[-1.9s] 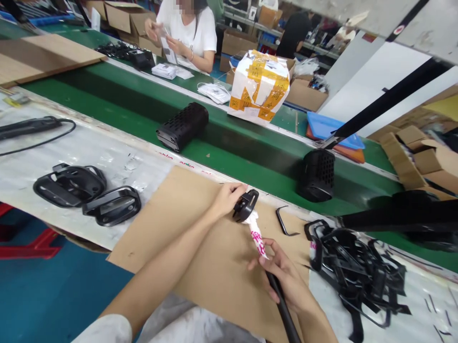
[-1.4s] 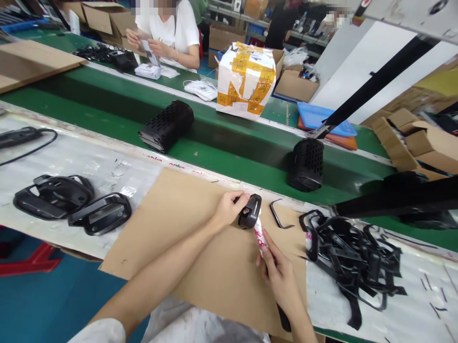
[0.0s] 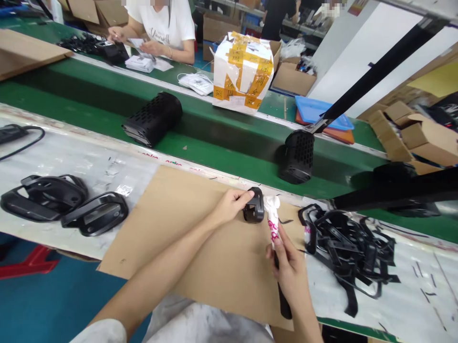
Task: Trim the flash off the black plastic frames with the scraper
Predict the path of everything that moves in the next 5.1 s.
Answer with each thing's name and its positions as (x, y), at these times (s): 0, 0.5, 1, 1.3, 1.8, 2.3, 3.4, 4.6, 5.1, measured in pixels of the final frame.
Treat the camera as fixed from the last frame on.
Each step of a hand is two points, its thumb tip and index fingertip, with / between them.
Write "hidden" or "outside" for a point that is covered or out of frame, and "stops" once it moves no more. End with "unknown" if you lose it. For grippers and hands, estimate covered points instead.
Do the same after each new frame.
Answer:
hammer-like tool with white wrapped head and black handle: (276, 250) (266, 249) (266, 252) (261, 252) (271, 255) (269, 254) (269, 253) (286, 249) (277, 247)
black plastic frame with handle: (254, 205) (254, 205) (252, 208) (252, 207) (253, 208) (253, 208) (253, 206) (238, 206) (230, 204)
left hand: (254, 191)/(239, 205) (253, 192)/(239, 205) (252, 192)/(239, 206) (252, 191)/(237, 205) (251, 191)/(237, 205) (253, 191)/(237, 204) (253, 194)/(242, 207) (235, 181)/(220, 196) (226, 168)/(215, 191)
right hand: (272, 237)/(271, 225) (267, 238)/(265, 226) (261, 240)/(259, 228) (264, 240)/(262, 228) (264, 242)/(264, 228) (262, 243)/(260, 229) (267, 242)/(263, 232) (284, 243)/(276, 236) (261, 244)/(269, 240)

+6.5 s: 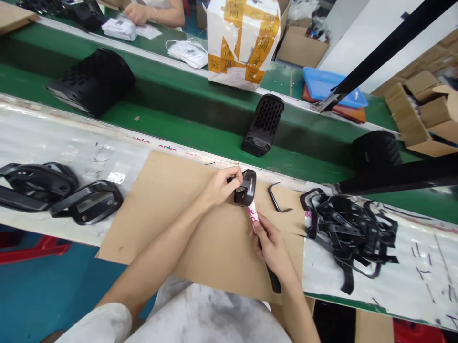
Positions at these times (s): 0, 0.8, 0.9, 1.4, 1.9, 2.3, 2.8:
black plastic frame with handle: (245, 188) (244, 186) (244, 187) (244, 186) (241, 188) (234, 189) (232, 195)
left hand: (242, 179)/(236, 184) (243, 176)/(227, 184) (243, 176)/(227, 184) (242, 177)/(227, 184) (237, 175)/(222, 182) (219, 163)/(213, 176) (221, 163)/(215, 180)
right hand: (255, 220)/(248, 215) (253, 217)/(246, 214) (256, 217)/(250, 213) (255, 218)/(247, 219) (261, 217)/(254, 214) (261, 225)/(264, 211) (251, 207)/(246, 193)

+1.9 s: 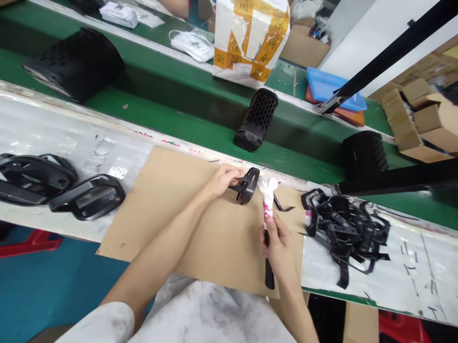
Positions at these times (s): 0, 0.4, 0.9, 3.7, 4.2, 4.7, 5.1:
black plastic frame with handle: (246, 186) (240, 187) (237, 193) (32, 129) (23, 127) stops
black plastic frame with handle: (90, 197) (90, 197) (90, 197) (90, 197) (114, 189) (213, 156) (221, 165)
thin black U-shaped plastic strip: (279, 204) (279, 204) (279, 204) (279, 204) (279, 204) (279, 204) (273, 196)
left hand: (244, 173)/(229, 180) (228, 161)/(220, 174) (230, 161)/(223, 178) (1, 124)/(4, 109) (100, 176)/(105, 164) (225, 147)/(221, 149) (229, 159)/(229, 158)
right hand: (266, 216)/(257, 212) (265, 223)/(266, 210) (257, 205)/(252, 191) unknown

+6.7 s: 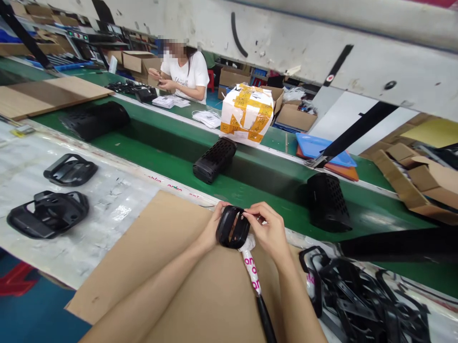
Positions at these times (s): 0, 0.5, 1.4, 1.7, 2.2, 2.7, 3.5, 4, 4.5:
black plastic frame with handle: (233, 227) (234, 226) (236, 227) (235, 228) (241, 229) (238, 229) (248, 223) (254, 223) (255, 227)
left hand: (234, 214)/(229, 210) (232, 210)/(230, 205) (231, 200)/(236, 216) (228, 203)/(229, 216) (229, 205)/(233, 216) (228, 204)/(228, 218) (232, 204)/(232, 226) (232, 212)/(237, 224) (237, 217)/(239, 232)
right hand: (246, 213)/(245, 216) (246, 210)/(247, 206) (246, 212)/(246, 208) (244, 213)/(245, 207) (245, 214)/(242, 205) (243, 216)/(239, 208) (252, 206)/(253, 200) (257, 205)/(258, 198) (257, 207)/(256, 197)

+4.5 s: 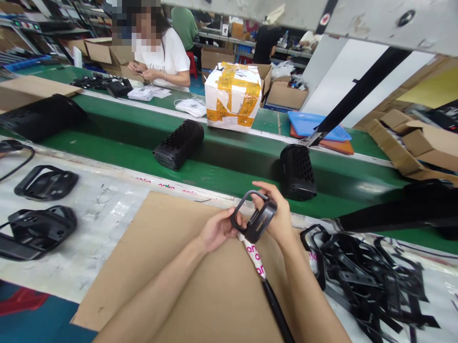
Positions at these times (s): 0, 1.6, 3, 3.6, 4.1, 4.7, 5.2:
hammer-like tool with white wrapped head and black handle: (263, 279) (263, 279) (268, 280) (277, 279) (279, 273) (278, 278) (280, 284)
black plastic frame with handle: (254, 215) (222, 212) (243, 226) (243, 227) (243, 227) (236, 228) (224, 226)
left hand: (234, 208)/(238, 223) (215, 187)/(210, 208) (241, 211)/(239, 225) (243, 212)/(237, 227) (241, 211)/(234, 225) (232, 206)/(221, 220) (216, 198)/(208, 215)
right hand: (253, 195)/(252, 185) (257, 210)/(253, 196) (257, 257)/(251, 251) (265, 257)/(263, 261) (268, 254)/(263, 254) (268, 257)/(263, 252) (274, 269)/(268, 256)

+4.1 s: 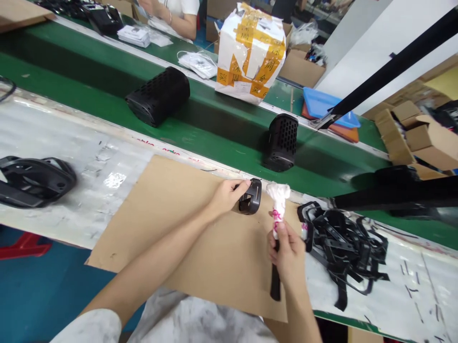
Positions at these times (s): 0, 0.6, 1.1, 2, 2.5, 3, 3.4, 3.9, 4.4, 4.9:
hammer-like tool with white wrapped head and black handle: (277, 236) (276, 241) (278, 244) (267, 237) (276, 235) (263, 239) (273, 240) (277, 235) (285, 242) (269, 244)
black plastic frame with handle: (250, 196) (243, 197) (231, 195) (251, 195) (252, 197) (252, 195) (251, 197) (249, 197) (235, 201) (247, 196)
left hand: (250, 181)/(240, 195) (241, 176)/(228, 189) (226, 168)/(216, 183) (252, 182)/(235, 197) (253, 182)/(236, 197) (252, 182)/(237, 197) (252, 182)/(237, 197) (250, 180)/(234, 196) (231, 173)/(218, 190) (249, 180)/(237, 191)
right hand: (271, 221)/(262, 221) (270, 223)/(263, 220) (275, 233)/(267, 223) (261, 229)/(262, 213) (273, 226)/(278, 212) (259, 228)/(261, 214) (262, 228)/(263, 213) (270, 224)/(270, 209) (281, 232)/(275, 225) (264, 234)/(261, 220)

